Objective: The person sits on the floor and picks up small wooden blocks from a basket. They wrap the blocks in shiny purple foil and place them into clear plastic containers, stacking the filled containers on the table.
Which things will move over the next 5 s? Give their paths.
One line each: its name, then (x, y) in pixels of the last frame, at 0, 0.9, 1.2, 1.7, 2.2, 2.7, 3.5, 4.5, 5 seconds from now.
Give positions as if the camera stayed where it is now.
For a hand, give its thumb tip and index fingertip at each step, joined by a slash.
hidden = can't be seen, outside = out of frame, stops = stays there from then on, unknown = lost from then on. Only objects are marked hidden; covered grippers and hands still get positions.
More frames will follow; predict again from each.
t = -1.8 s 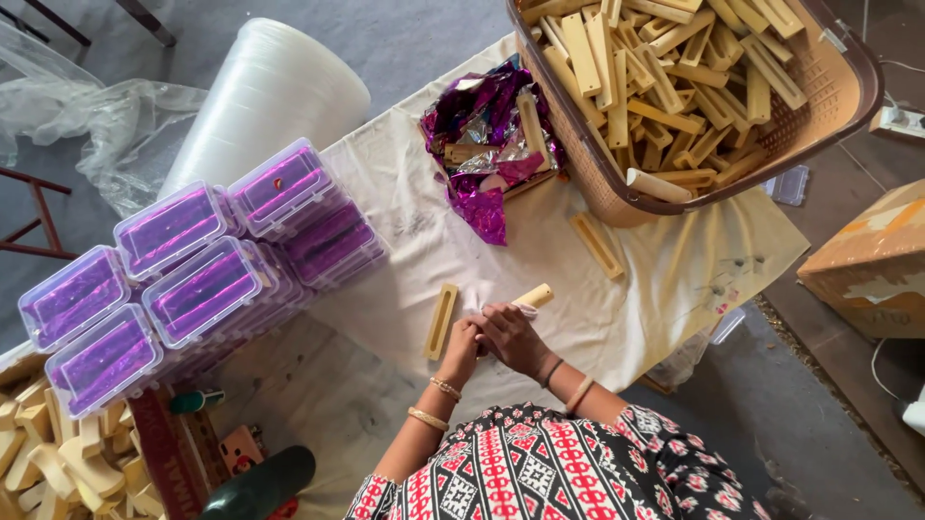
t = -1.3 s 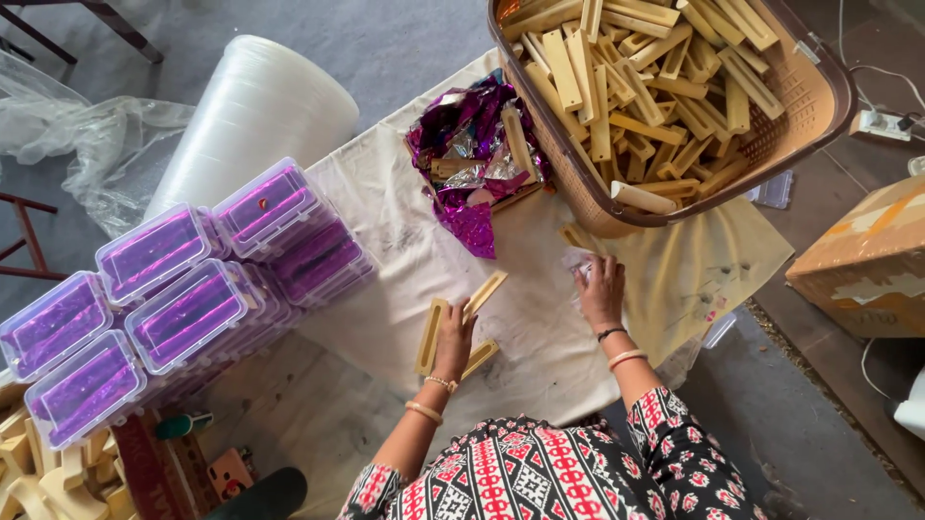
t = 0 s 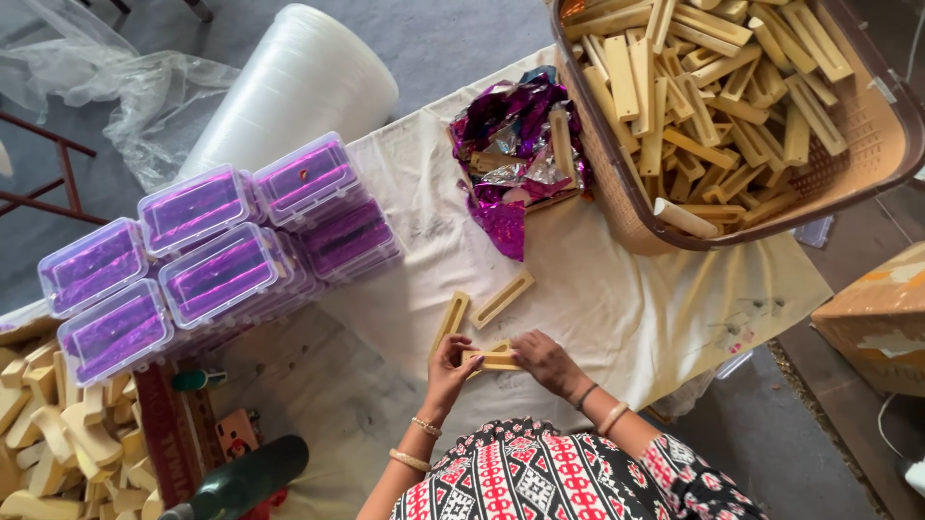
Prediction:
grooved wooden block: (449, 324) (449, 324) (449, 324) (449, 324) (449, 324) (451, 313) (455, 307) (470, 330) (474, 328)
grooved wooden block: (502, 300) (502, 300) (502, 300) (502, 300) (502, 300) (503, 294) (508, 280) stops
grooved wooden block: (493, 360) (484, 364) (483, 366) (496, 385) (453, 332) (473, 329) (473, 329) (477, 335) (480, 333)
pale pink cloth strip: hidden (515, 369) (513, 363) (572, 328) (630, 293) stops
left hand: (482, 356)/(472, 341) (462, 356)/(463, 348) (466, 361)/(467, 352) (468, 372)/(472, 368) (430, 352)/(431, 345) (443, 338)/(438, 330) (436, 322)/(433, 319) (448, 349)/(444, 345) (451, 348)/(450, 326)
right hand: (508, 358)/(510, 348) (508, 370)/(502, 358) (506, 371)/(500, 366) (512, 369)/(513, 367) (560, 275)/(559, 255) (523, 311)/(517, 286) (518, 307)/(511, 282) (496, 328)/(493, 293) (501, 329)/(490, 306)

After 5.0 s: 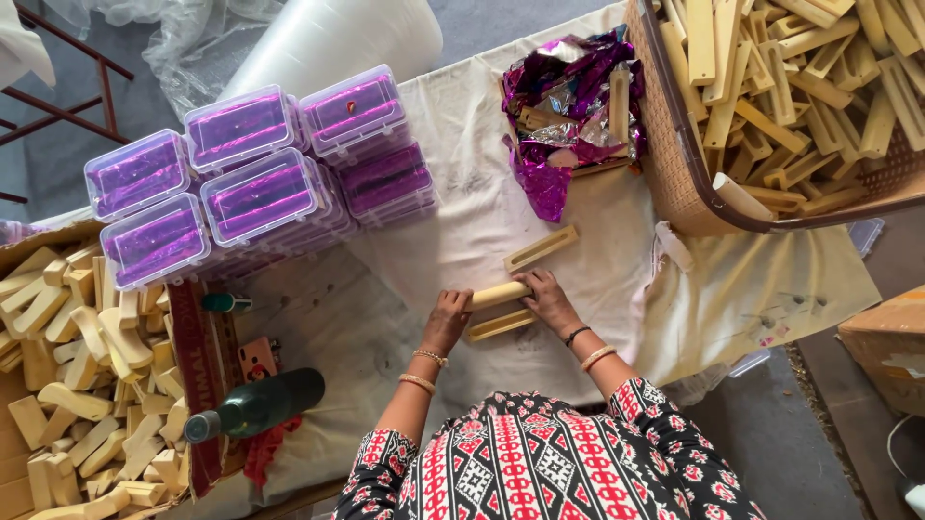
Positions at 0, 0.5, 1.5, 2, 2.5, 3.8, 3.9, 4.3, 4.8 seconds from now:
grooved wooden block: (499, 295) (462, 264) (446, 269) stops
grooved wooden block: (541, 248) (542, 251) (513, 288) (499, 326) (500, 327) (614, 263) stops
grooved wooden block: (500, 302) (465, 270) hidden hidden hidden hidden hidden hidden hidden
purple and silver foil sheet: (542, 188) (542, 188) (542, 188) (542, 188) (542, 188) (542, 121) (533, 121) (531, 105) (524, 161)
left hand: (469, 313)/(471, 292) (439, 290)/(438, 265) (476, 344)/(470, 312) (478, 344)/(475, 322) (478, 343)/(476, 321) (507, 179)/(502, 173) (503, 184)/(496, 189) (503, 219)/(506, 200) (504, 272)/(498, 237)
right hand: (523, 300)/(515, 276) (558, 277)/(560, 251) (540, 294)/(536, 285) (523, 322)/(512, 308) (528, 329)/(519, 312) (534, 220)/(542, 191) (537, 219)/(538, 192) (553, 226)/(542, 216) (554, 282)/(543, 276)

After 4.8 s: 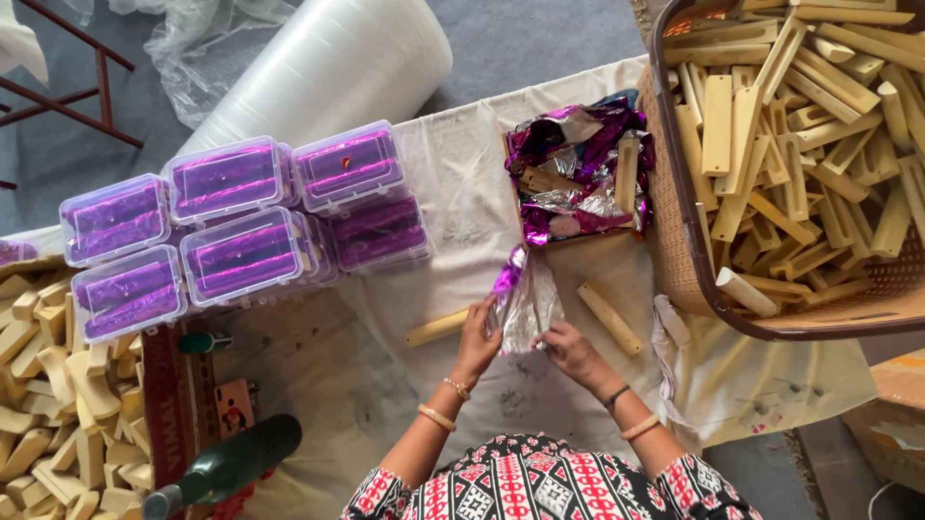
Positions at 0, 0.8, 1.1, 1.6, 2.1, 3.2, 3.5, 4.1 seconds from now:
grooved wooden block: (438, 328) (438, 328) (422, 343) (421, 344) (422, 339) (457, 342) (454, 350) (476, 352)
purple and silver foil sheet: (525, 300) (472, 386) (477, 398) (480, 403) (481, 404) (451, 378) stops
left hand: (497, 331)/(494, 295) (485, 406)/(495, 382) (489, 415)/(497, 370) (489, 416)/(497, 371) (490, 418)/(497, 368) (446, 361)/(443, 348) (441, 356)/(435, 329) (442, 347)/(443, 321)
right hand: (548, 347)/(537, 341) (490, 370)/(476, 348) (450, 347)/(439, 327) (438, 349)/(436, 327) (442, 342)/(438, 328) (477, 354)/(475, 332) (475, 360)/(471, 337) (498, 357)/(497, 330)

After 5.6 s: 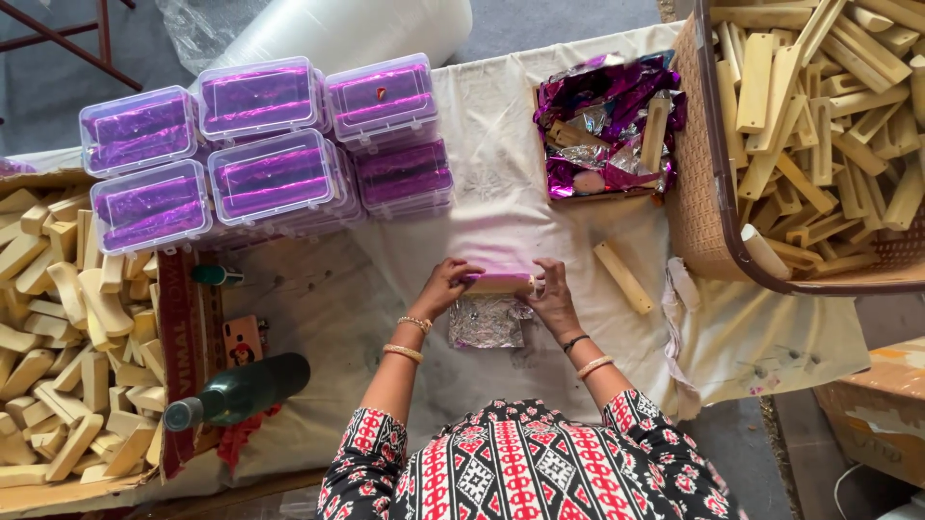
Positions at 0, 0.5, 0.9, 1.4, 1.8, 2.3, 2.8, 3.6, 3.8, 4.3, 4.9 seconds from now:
left hand: (474, 281)/(481, 270) (470, 309)/(473, 299) (478, 310)/(470, 303) (475, 304)/(468, 301) (476, 298)/(470, 287) (467, 288)/(475, 270) (458, 286)/(473, 265) (457, 295)/(474, 279) (457, 293)/(475, 276) (462, 296)/(475, 280) (470, 295)/(475, 284)
right hand: (517, 295)/(532, 261) (532, 296)/(527, 291) (526, 302)/(527, 295) (518, 297)/(519, 276) (519, 297)/(519, 274) (521, 293)/(521, 270) (525, 292)/(523, 268) (527, 292)/(520, 274) (532, 288)/(521, 270) (527, 297)/(515, 274) (522, 298)/(514, 278)

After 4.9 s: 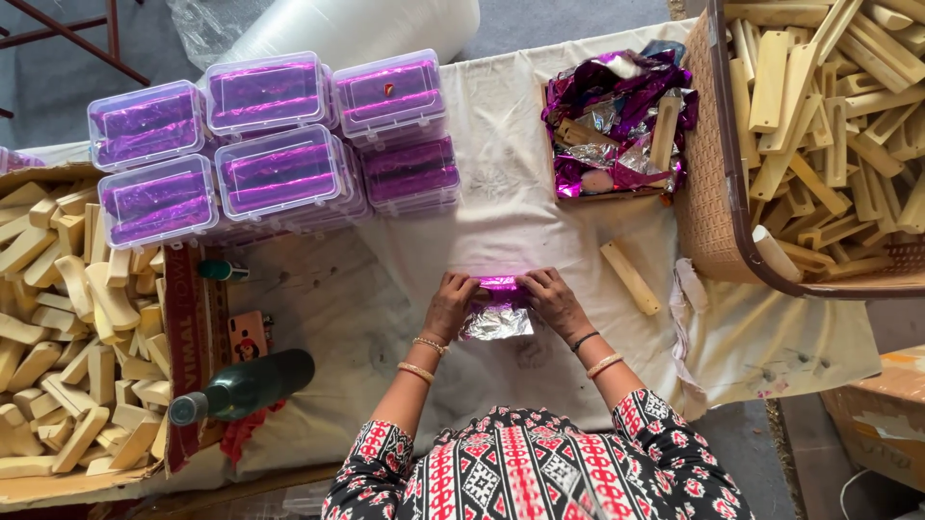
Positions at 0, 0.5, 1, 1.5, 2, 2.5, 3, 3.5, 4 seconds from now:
left hand: (473, 294)/(478, 283) (470, 272)/(476, 256) (480, 254)/(477, 250) (478, 251)/(476, 248) (480, 274)/(480, 256) (470, 313)/(475, 296) (472, 300)/(481, 290) (473, 294)/(485, 280) (472, 289)/(483, 280)

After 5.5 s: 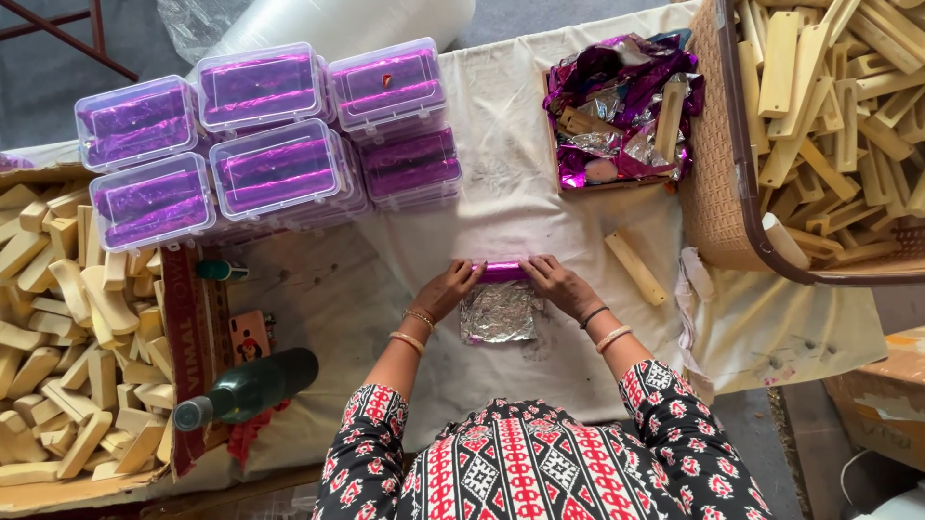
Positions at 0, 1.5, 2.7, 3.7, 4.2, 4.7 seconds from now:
left hand: (462, 283)/(482, 261) (468, 279)/(476, 259) (468, 270)/(477, 253) (475, 274)/(473, 266) (476, 271)/(464, 246) (473, 272)/(475, 251)
right hand: (538, 285)/(522, 256) (535, 277)/(525, 255) (524, 273)/(511, 252) stops

